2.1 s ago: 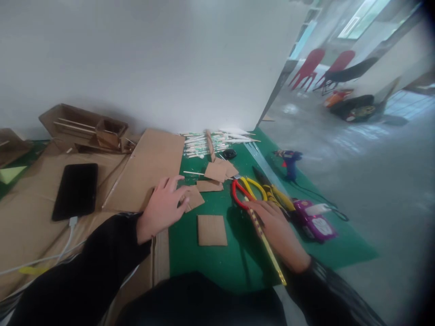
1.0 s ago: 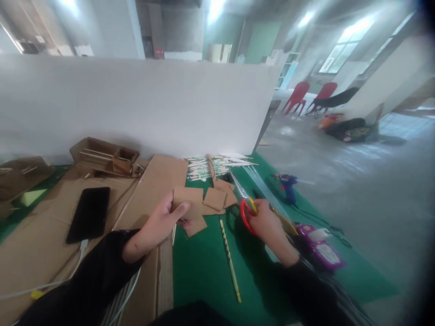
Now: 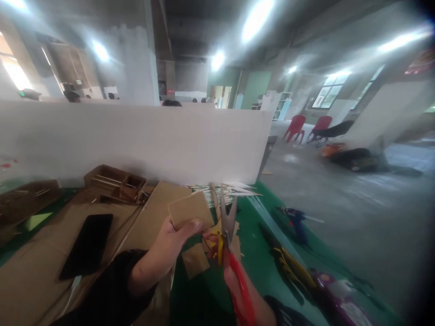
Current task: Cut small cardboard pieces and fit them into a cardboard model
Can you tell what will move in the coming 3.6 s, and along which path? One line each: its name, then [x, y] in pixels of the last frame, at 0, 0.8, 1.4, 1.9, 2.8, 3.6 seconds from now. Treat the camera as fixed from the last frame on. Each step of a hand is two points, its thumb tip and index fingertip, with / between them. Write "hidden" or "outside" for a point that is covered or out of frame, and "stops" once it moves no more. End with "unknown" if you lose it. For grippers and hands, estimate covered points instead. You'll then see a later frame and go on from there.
scissors with red and yellow handles: [226, 244] [217, 258] stops
left hand: [201, 219]/[202, 209] [197, 215]/[195, 201] [199, 219]/[195, 206] [199, 219]/[196, 207] [200, 220]/[194, 202] [200, 220]/[193, 202]
right hand: [227, 264]/[212, 242] [211, 277]/[201, 247] [211, 272]/[203, 251] [211, 269]/[205, 262] [210, 269]/[201, 253] [209, 268]/[201, 256]

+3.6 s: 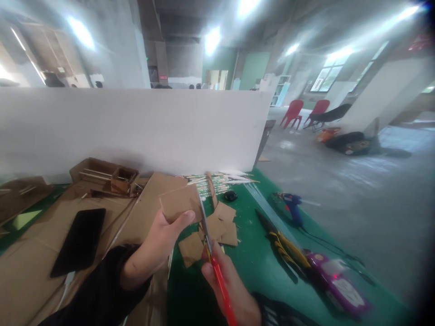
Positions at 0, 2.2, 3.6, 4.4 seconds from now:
small square cardboard piece: [181, 206] [188, 214] [193, 219] [195, 222]
scissors with red and yellow handles: [210, 252] [213, 253] [217, 252] [219, 253]
left hand: [192, 210]/[186, 192] [200, 219]/[198, 210] [204, 223]/[205, 212] [207, 227]/[210, 215]
right hand: [202, 259]/[195, 246] [204, 259]/[195, 242] [206, 255]/[199, 233] [209, 254]/[202, 228]

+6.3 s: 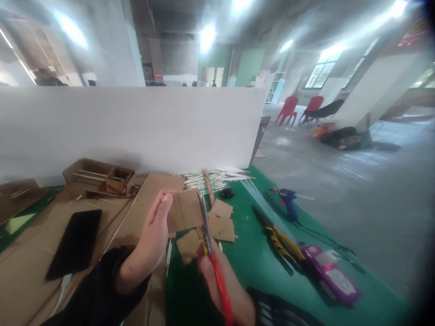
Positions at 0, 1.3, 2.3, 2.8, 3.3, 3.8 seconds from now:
small square cardboard piece: [184, 210] [208, 220] [205, 244] [193, 208] [207, 220] [207, 222]
scissors with red and yellow handles: [210, 251] [238, 237] [233, 233] [241, 231] [241, 240] [234, 237]
left hand: [172, 194]/[178, 197] [208, 230]/[207, 213] [204, 235]/[207, 215] [194, 209]/[195, 201] [205, 222]/[209, 208] [206, 226]/[211, 211]
right hand: [202, 253]/[191, 242] [219, 234]/[215, 242] [210, 238]/[212, 233] [223, 226]/[219, 232] [216, 238]/[213, 242] [214, 238]/[215, 256]

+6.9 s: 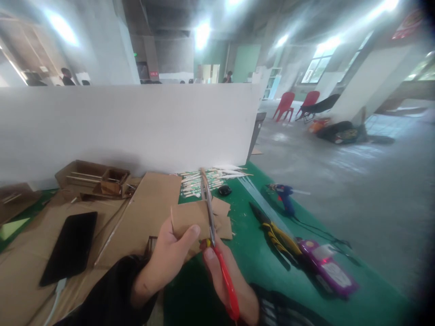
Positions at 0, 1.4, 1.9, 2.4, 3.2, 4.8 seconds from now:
small square cardboard piece: [191, 221] [173, 199] [192, 233] [201, 225] [173, 203] [175, 207]
scissors with red and yellow handles: [213, 243] [210, 241] [231, 231] [228, 241] [205, 245] hidden
left hand: [197, 223]/[194, 216] [182, 213]/[176, 210] [185, 247]/[190, 241] [205, 235]/[208, 241] [177, 204]/[183, 206] [183, 208]/[190, 206]
right hand: [203, 245]/[195, 232] [204, 245]/[198, 247] [214, 231]/[211, 236] [208, 238]/[208, 257] [197, 258]/[191, 244] unknown

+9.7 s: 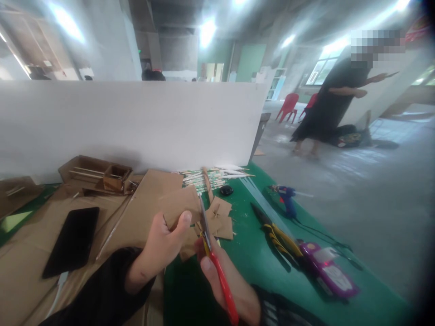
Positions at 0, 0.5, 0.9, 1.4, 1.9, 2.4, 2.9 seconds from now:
left hand: [188, 210]/[190, 208] [190, 212]/[193, 210] [190, 212]/[194, 210] [190, 212]/[194, 209] [193, 215]/[196, 212] stops

